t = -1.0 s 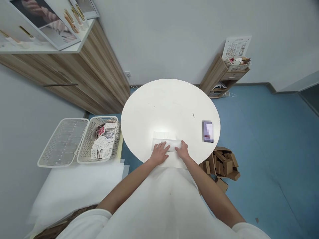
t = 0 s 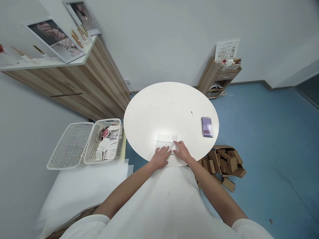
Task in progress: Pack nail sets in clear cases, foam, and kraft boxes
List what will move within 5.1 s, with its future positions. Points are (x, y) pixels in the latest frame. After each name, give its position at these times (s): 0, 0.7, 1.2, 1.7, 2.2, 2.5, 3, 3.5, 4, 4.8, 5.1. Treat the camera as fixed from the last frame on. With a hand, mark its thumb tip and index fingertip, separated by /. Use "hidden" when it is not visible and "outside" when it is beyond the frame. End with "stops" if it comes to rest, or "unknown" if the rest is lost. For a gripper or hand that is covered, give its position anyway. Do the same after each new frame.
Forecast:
white foam-wrapped nail case: (167, 144) (164, 150) (167, 148) (167, 149) (168, 149) (169, 155) (169, 150) (168, 149) (162, 146) (134, 129) (134, 129)
left hand: (167, 163)/(172, 152) (160, 152)/(156, 153) (167, 158)/(168, 158) (168, 160)/(168, 154) (169, 163)/(169, 150) (166, 160)/(169, 158) (166, 153)/(164, 148) (165, 153)/(161, 150) (158, 151)/(157, 151) (131, 135)/(130, 132) (132, 136)/(129, 132)
right hand: (174, 151)/(174, 143) (168, 159)/(168, 148) (169, 158)/(167, 148) (172, 155)/(170, 148) (173, 160)/(168, 153) (173, 161)/(172, 158) (173, 148)/(170, 143) (174, 153)/(176, 148) (166, 152)/(166, 144) (135, 133)/(139, 129) (135, 135)/(141, 128)

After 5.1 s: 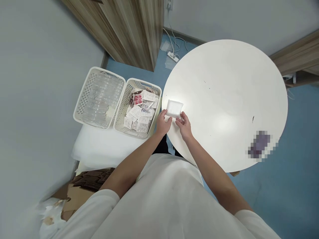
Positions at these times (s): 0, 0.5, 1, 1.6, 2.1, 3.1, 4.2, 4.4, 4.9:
kraft cardboard mailer box: (77, 198) (77, 198) (77, 198) (77, 198) (103, 190) (100, 196) (147, 168) (173, 160) (206, 148)
left hand: (170, 118)/(167, 110) (174, 138)/(168, 129) (181, 173)/(175, 162) (145, 210)/(142, 198) (121, 227)/(112, 218) outside (117, 222)/(97, 222) (144, 208)/(133, 201) (198, 165)/(194, 155)
right hand: (177, 121)/(183, 112) (190, 142)/(192, 132) (202, 167)/(198, 160) (157, 192)/(155, 182) (120, 217)/(114, 211) outside/(96, 214) (167, 211)/(166, 194) (207, 197)/(209, 180) (240, 178)/(238, 164)

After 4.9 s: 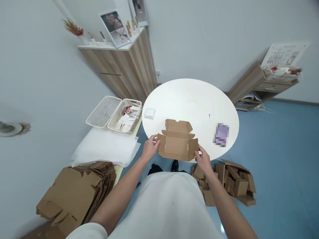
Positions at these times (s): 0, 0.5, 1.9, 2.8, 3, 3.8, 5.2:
kraft cardboard mailer box: (177, 141) (181, 136) (183, 130) (174, 139) (173, 139) (171, 138) (175, 137)
left hand: (159, 141)/(158, 136) (166, 136)/(166, 131) (172, 141)/(178, 126) (156, 144)/(156, 133) (157, 139)/(156, 133) (160, 140)/(160, 137) (163, 150)/(167, 131)
right hand: (196, 152)/(196, 143) (195, 152)/(195, 142) (195, 127)/(195, 130) (177, 157)/(180, 139) (175, 156)/(180, 139) (171, 157)/(178, 137) (189, 144)/(196, 143)

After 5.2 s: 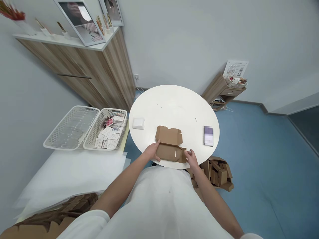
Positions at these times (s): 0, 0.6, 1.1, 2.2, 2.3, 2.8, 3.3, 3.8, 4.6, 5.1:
white foam-wrapped nail case: (138, 123) (138, 123) (138, 123) (138, 123) (138, 123) (138, 123) (138, 123) (138, 123) (138, 125) (148, 130)
kraft cardboard mailer box: (169, 146) (168, 146) (170, 147) (179, 140) (182, 138) (182, 133) stops
left hand: (160, 162)/(160, 140) (161, 164)/(161, 142) (164, 165)/(162, 143) (172, 149)/(169, 144) (174, 147)/(171, 141) (175, 141)/(170, 137) (174, 145)/(168, 140) (139, 134)/(134, 132) (135, 127)/(135, 130) (143, 132)/(142, 134)
right hand: (185, 151)/(190, 148) (176, 154)/(178, 150) (178, 156)/(180, 155) (189, 151)/(189, 148) (192, 149)/(191, 147) (192, 143)/(191, 140) (193, 144)/(195, 141) (162, 133)/(163, 131) (142, 124)/(142, 127) (151, 131)/(154, 130)

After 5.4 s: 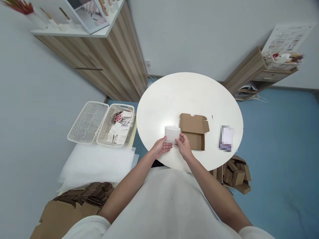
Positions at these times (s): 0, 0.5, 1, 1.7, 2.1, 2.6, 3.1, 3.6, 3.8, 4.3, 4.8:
white foam-wrapped nail case: (172, 135) (191, 141) (192, 140) (193, 141) (193, 141) hidden hidden hidden hidden hidden hidden
kraft cardboard mailer box: (193, 132) (193, 132) (193, 132) (193, 132) (193, 131) (191, 142) (189, 144) (189, 145) (188, 142) (189, 143) (191, 145)
left hand: (166, 136)/(169, 141) (187, 142)/(186, 143) (187, 145)/(185, 136) (178, 127)/(177, 128) (177, 122)/(181, 124) (176, 132)/(182, 133) (180, 148)/(177, 140) (183, 156)/(178, 142) (180, 149)/(176, 138) (179, 143)/(179, 137) (180, 141)/(180, 141)
right hand: (176, 138)/(178, 134) (195, 145)/(194, 141) (197, 145)/(196, 138) (212, 132)/(209, 131) (214, 127)/(204, 125) (213, 136)/(200, 135) (200, 153)/(200, 145) (198, 158)/(202, 143) (202, 150)/(202, 141) (206, 140)/(205, 149) (207, 141)/(202, 148)

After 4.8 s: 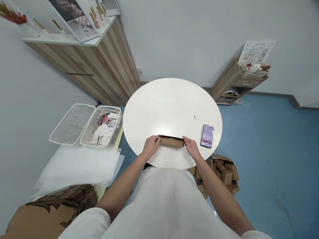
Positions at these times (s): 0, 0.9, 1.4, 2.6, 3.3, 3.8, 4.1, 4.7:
kraft cardboard mailer box: (172, 141) (172, 144) (172, 144) (164, 153) (213, 176) (274, 214) (266, 205) hidden
left hand: (160, 138)/(162, 139) (159, 142)/(161, 138) (160, 143)/(159, 139) (158, 155)/(157, 145) (205, 169)/(202, 159) (261, 205)/(253, 188) (252, 205)/(246, 190) (175, 163)/(173, 155)
right hand: (185, 137)/(182, 144) (185, 140)/(182, 140) (184, 145)/(183, 142) (171, 162)/(177, 155) (215, 185)/(221, 183) (262, 223)/(270, 233) (257, 218)/(265, 228) (201, 162)/(201, 156)

